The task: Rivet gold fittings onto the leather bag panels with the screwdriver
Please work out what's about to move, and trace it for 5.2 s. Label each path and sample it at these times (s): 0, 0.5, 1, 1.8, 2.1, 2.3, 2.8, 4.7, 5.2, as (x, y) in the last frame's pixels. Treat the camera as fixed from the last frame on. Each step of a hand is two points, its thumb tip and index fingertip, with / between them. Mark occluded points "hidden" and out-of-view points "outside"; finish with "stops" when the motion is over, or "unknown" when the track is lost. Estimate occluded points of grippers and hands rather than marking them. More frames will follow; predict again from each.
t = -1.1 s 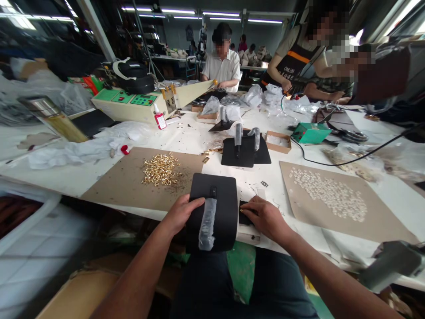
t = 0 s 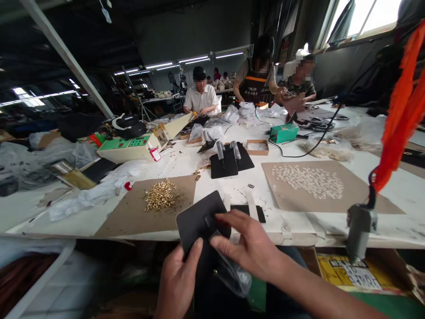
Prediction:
black and beige leather bag panel with wrapped handle: (207, 241) (233, 264) (236, 251) (235, 238) (236, 238) (235, 237) (238, 225) (238, 219) (236, 241)
left hand: (202, 241)/(204, 234) (219, 235)/(207, 218) (235, 231)/(232, 235) (231, 208)/(231, 209) (230, 209)/(230, 208) (229, 208)/(229, 204) (229, 207)/(231, 199) (229, 215)/(230, 208) (233, 218)/(232, 208)
right hand: (217, 240)/(216, 219) (235, 224)/(230, 229) (242, 232)/(240, 233) (241, 211)/(244, 215) (241, 211)/(244, 211) (240, 210)/(242, 207) (237, 208)/(240, 209) (293, 189)/(291, 193) (231, 209)/(232, 214)

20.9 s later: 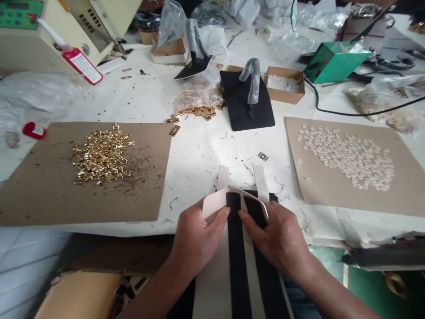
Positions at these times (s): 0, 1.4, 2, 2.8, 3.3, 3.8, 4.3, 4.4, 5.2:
black and beige leather bag panel with wrapped handle: (238, 261) (236, 254) (237, 239) (239, 235) (239, 265) (236, 272) (235, 272) (236, 270) (234, 259)
grey electric screwdriver: (395, 256) (395, 256) (395, 256) (395, 256) (395, 256) (395, 256) (395, 256) (395, 256) (413, 251)
left hand: (227, 205)/(227, 199) (223, 198)/(222, 194) (228, 204)/(231, 200) (230, 205)/(229, 200) (230, 211)/(231, 205) (231, 214)/(230, 207) (231, 213)/(230, 205) (232, 214)/(230, 204) (233, 207)/(232, 200)
right hand: (243, 208)/(249, 214) (240, 200)/(246, 203) (240, 200)/(241, 197) (323, 166)/(318, 165) (323, 174)/(319, 177) (297, 181)/(293, 180) (234, 206)/(232, 209) (235, 205)/(234, 208) (399, 273)/(413, 264)

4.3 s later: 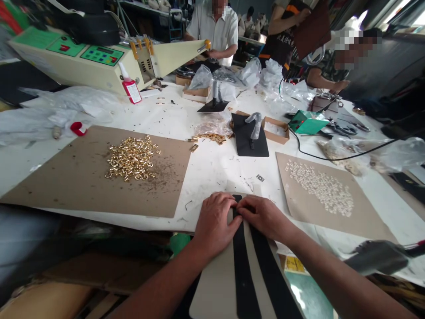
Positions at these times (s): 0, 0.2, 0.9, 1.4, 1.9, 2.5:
black and beige leather bag panel with wrapped handle: (240, 264) (241, 264) (239, 255) (241, 264) (240, 259) (241, 265)
grey electric screwdriver: (379, 258) (379, 258) (373, 258) (368, 200) (290, 171) (276, 185)
right hand: (241, 209)/(239, 212) (242, 210)/(240, 213) (361, 272)/(374, 271) (324, 211)/(317, 201) (255, 183)/(262, 192) (235, 201)/(245, 204)

